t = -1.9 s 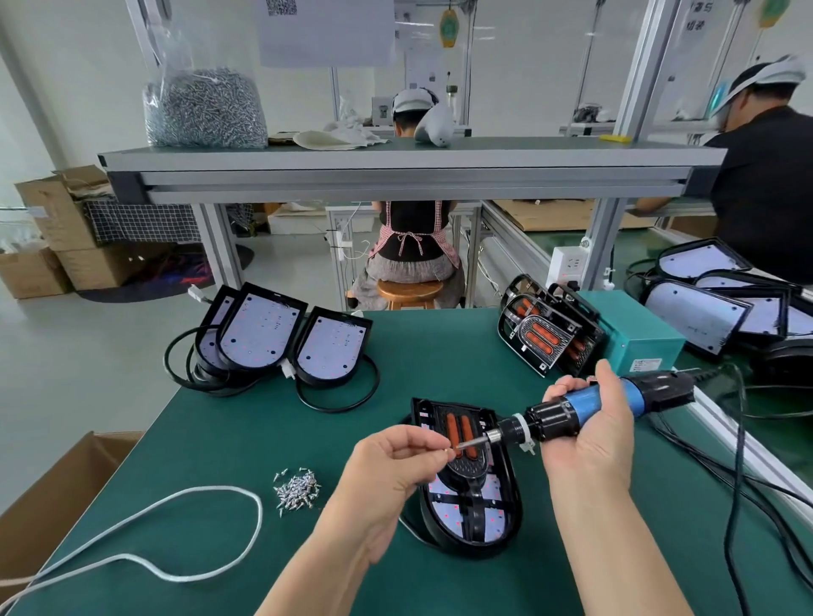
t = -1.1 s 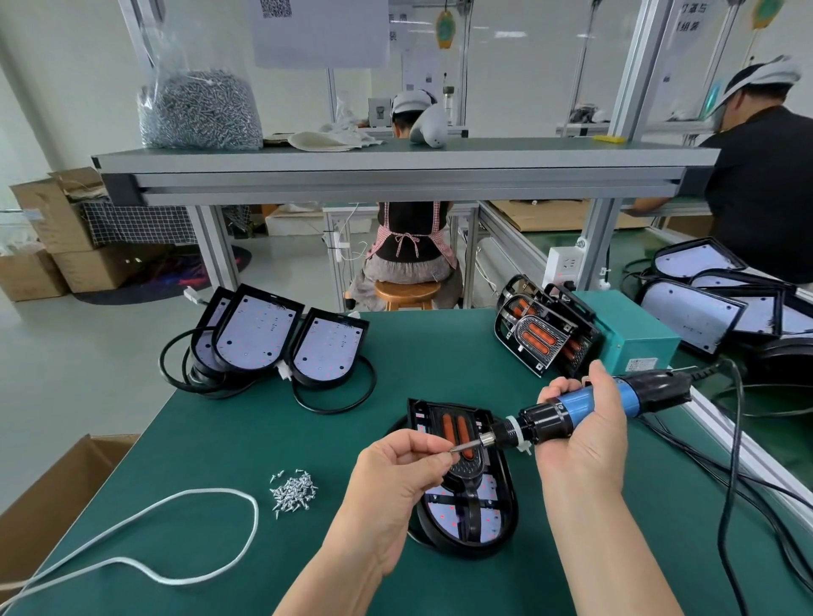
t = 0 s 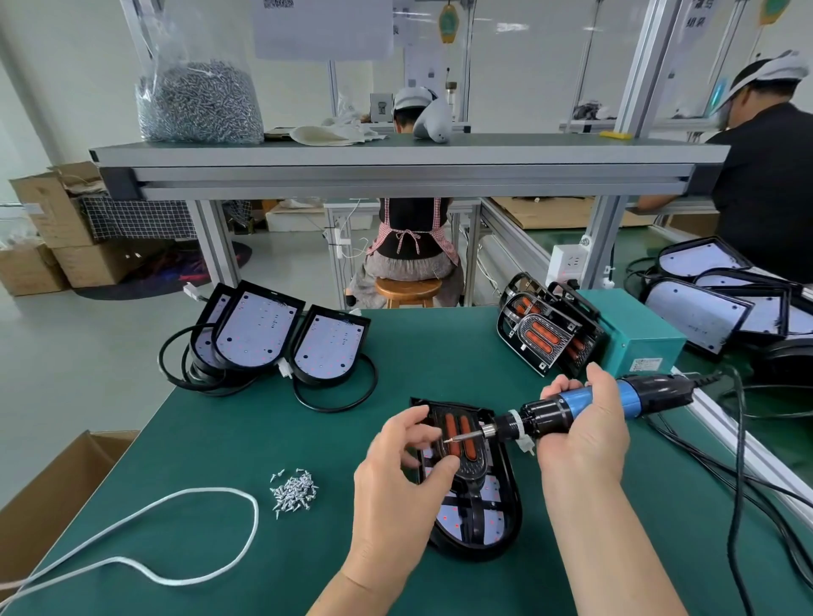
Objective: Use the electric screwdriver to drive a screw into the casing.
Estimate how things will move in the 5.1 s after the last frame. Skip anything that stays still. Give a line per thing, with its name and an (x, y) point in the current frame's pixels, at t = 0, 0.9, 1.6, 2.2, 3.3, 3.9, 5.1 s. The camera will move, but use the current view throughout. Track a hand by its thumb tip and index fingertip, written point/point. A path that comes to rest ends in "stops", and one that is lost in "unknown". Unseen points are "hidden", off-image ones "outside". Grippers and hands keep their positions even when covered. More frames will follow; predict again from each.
blue and black electric screwdriver: (579, 404) (494, 313) (485, 311) (513, 305) (519, 314) (525, 324) (485, 313)
small silver screw: (447, 441) (419, 413) (417, 413) (416, 409) (425, 417) (423, 421) (421, 409)
left hand: (451, 457)/(433, 411) (453, 441)/(419, 456) (453, 437)/(418, 451) (426, 406)/(424, 403) (411, 437)/(406, 450) (411, 441)/(409, 449) (444, 427)/(416, 437)
right hand: (578, 361)/(583, 375) (467, 288)/(486, 288) (454, 289)/(478, 282) (485, 277)/(504, 278) (486, 288)/(509, 281) (497, 298)/(521, 291) (457, 290)/(479, 288)

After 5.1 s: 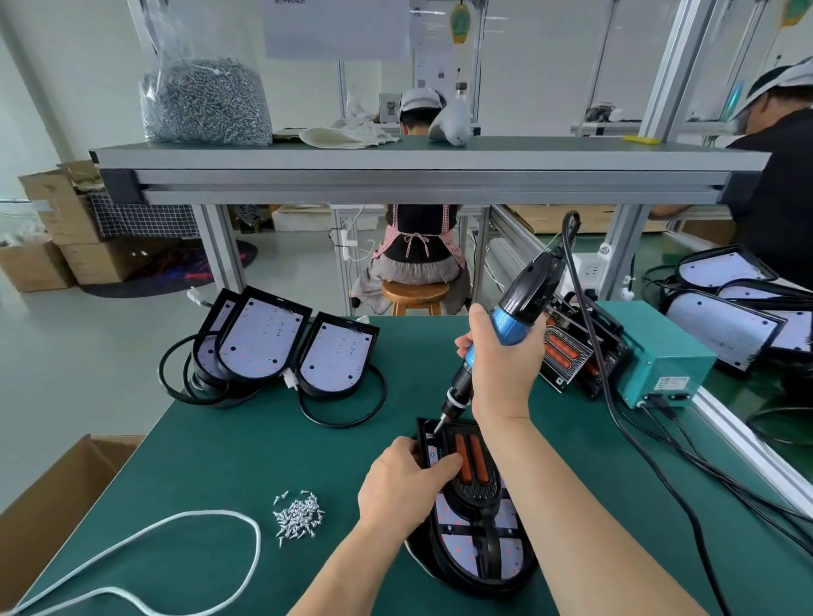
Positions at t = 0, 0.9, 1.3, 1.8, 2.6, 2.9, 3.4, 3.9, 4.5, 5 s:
blue and black electric screwdriver: (506, 330) (530, 317) (540, 319) (541, 329) (502, 321) (497, 321) (463, 312) (457, 319) (461, 322) (439, 327)
left hand: (459, 450)/(428, 459) (438, 420)/(434, 423) (438, 425)/(438, 430) (443, 449)/(437, 452) (445, 448)/(434, 450) (446, 449)/(436, 447) (449, 451)/(440, 441) (458, 450)/(441, 434) (454, 450)/(448, 436) (453, 452)/(447, 438)
right hand: (476, 305)/(498, 303) (500, 290)/(521, 286) (508, 291)/(530, 288) (510, 301)/(531, 303) (473, 299)/(495, 296) (469, 302)/(489, 300) (432, 298)/(453, 298) (425, 304)/(445, 301) (429, 314)/(447, 308) (403, 327)/(414, 312)

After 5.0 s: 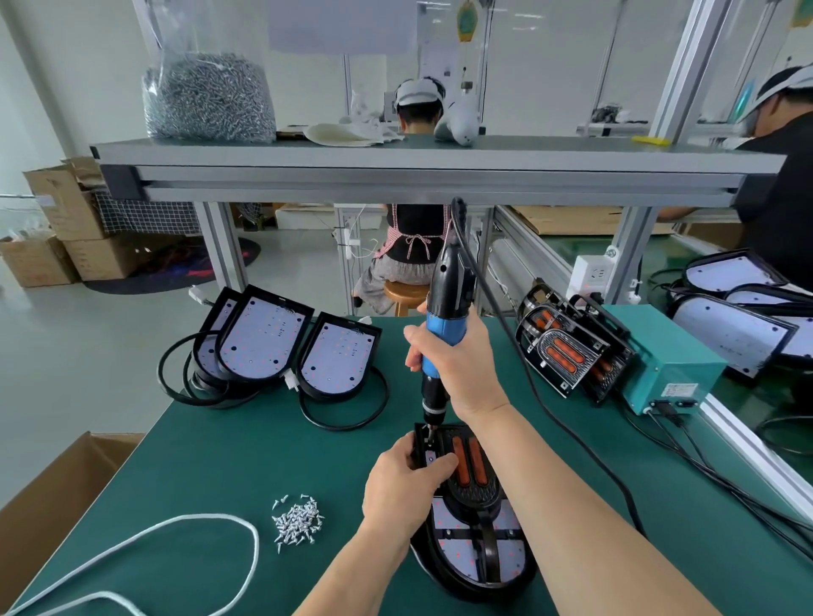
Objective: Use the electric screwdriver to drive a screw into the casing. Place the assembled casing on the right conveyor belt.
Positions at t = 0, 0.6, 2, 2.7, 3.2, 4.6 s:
blue and black electric screwdriver: (445, 330) (540, 312) (669, 483) (674, 491) stops
black casing with orange-striped insert: (475, 509) (476, 509) (476, 512) (459, 495) (459, 499) outside
left hand: (456, 457)/(451, 443) (458, 456)/(450, 441) (433, 488)/(415, 472) (413, 480)/(404, 502) (398, 460)/(405, 482) (423, 462)/(409, 463)
right hand: (407, 329)/(418, 314) (500, 286)/(513, 288) (576, 473)/(580, 438) (513, 451)/(498, 470) (480, 492)/(485, 473) outside

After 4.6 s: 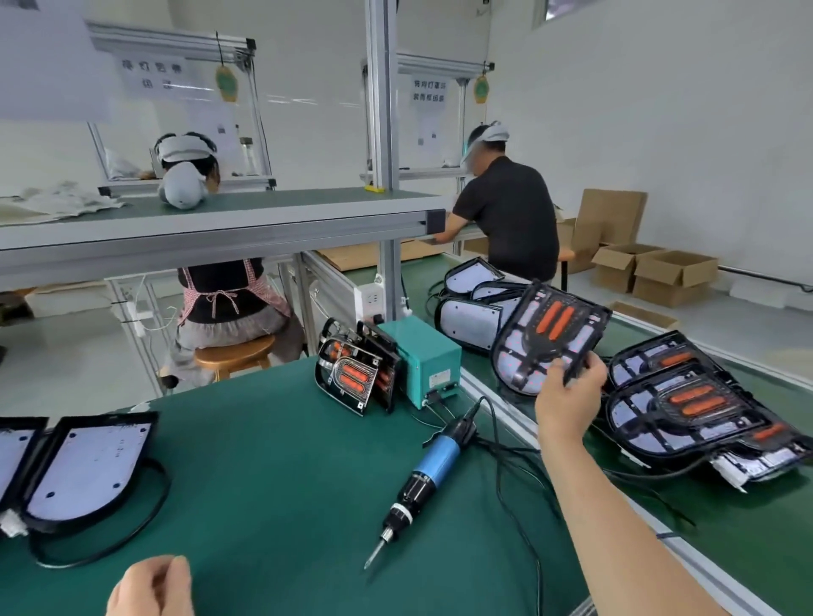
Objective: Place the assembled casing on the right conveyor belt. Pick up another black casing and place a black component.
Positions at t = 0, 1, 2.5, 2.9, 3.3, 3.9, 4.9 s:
black casing with orange-striped insert: (549, 340) (579, 357) (506, 352) stops
black casing with white panel and cable: (89, 470) (89, 470) (89, 470) (86, 463) (147, 494) (171, 504) (177, 503)
left hand: (203, 546)/(192, 555) (204, 545)/(193, 552) (203, 538)/(164, 492) (157, 500)/(113, 477) (216, 568)/(206, 532) (253, 580)/(236, 544) (265, 590)/(232, 545)
right hand: (564, 358)/(584, 353) (548, 387)/(595, 366) (249, 526)/(265, 461) (254, 522)/(266, 460) (269, 504)/(282, 452) (275, 490)/(288, 448) (358, 403)/(370, 397)

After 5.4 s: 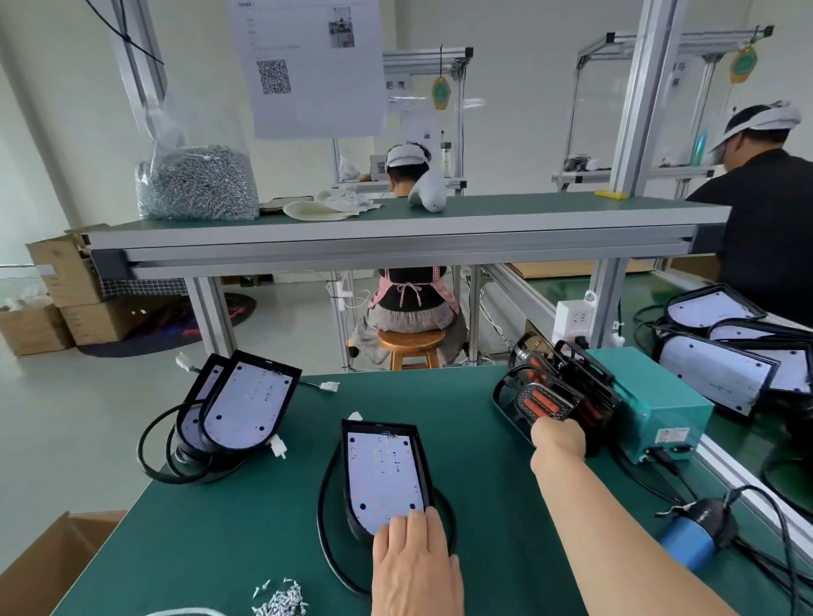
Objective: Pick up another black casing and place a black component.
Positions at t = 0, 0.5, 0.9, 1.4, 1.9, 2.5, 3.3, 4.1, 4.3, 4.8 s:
black casing with white panel and cable: (385, 478) (386, 478) (386, 477) (400, 485) (421, 523) (431, 530) (445, 551) (441, 552) (441, 552) (448, 553)
black frame component with orange strips: (533, 400) (513, 418) (514, 434) (452, 423) (436, 514) (429, 518) (444, 554) (440, 561) (440, 559) (457, 550)
left hand: outside/(428, 548) (452, 599)/(431, 540) (453, 589)/(433, 541) (461, 612)/(449, 567) (359, 585)/(361, 528) (388, 545)/(380, 509) (402, 588)/(394, 582) (277, 563)/(292, 568) (275, 561)/(289, 573) (303, 530)/(321, 522)
right hand: (543, 431)/(548, 425) (528, 425)/(521, 419) (541, 433)/(532, 425) (498, 375)/(498, 374) (444, 417)/(440, 424) (422, 452)/(424, 447) (489, 552)/(482, 491) (482, 551)/(476, 494) (482, 550)/(476, 493) (485, 545)/(505, 485)

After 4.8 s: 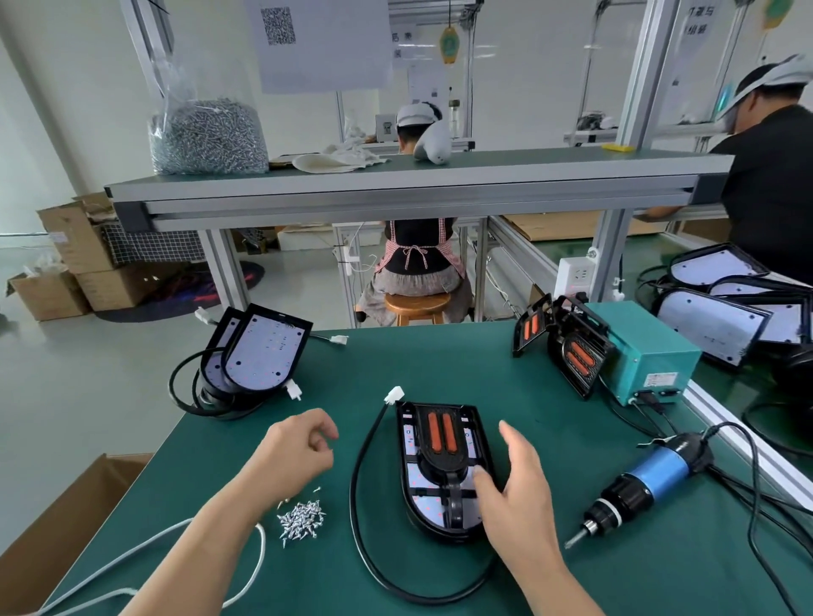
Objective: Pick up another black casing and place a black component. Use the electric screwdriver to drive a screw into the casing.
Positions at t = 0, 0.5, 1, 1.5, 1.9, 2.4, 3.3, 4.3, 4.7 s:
blue and black electric screwdriver: (656, 474) (648, 472) (703, 488) (695, 409) (709, 413) (717, 414) (669, 417) (606, 351) (577, 308)
small silver screw: hidden (421, 427) (445, 426) (482, 449) (500, 479) (507, 486) (495, 498) (483, 456) (484, 399)
left hand: (320, 454)/(336, 447) (417, 435)/(418, 427) (441, 434)/(443, 427) (483, 459)/(482, 450) (504, 487)/(507, 481) (511, 504)/(512, 491) (483, 505)/(498, 443) (483, 474)/(474, 411) (450, 423)/(400, 393)
right hand: (481, 468)/(501, 419) (611, 457)/(691, 445) (679, 450)/(685, 456) (747, 365)/(689, 366) (747, 349)/(707, 349) (734, 349)/(704, 360) (687, 357)/(677, 362) (587, 320)/(597, 331) (554, 285)/(567, 293)

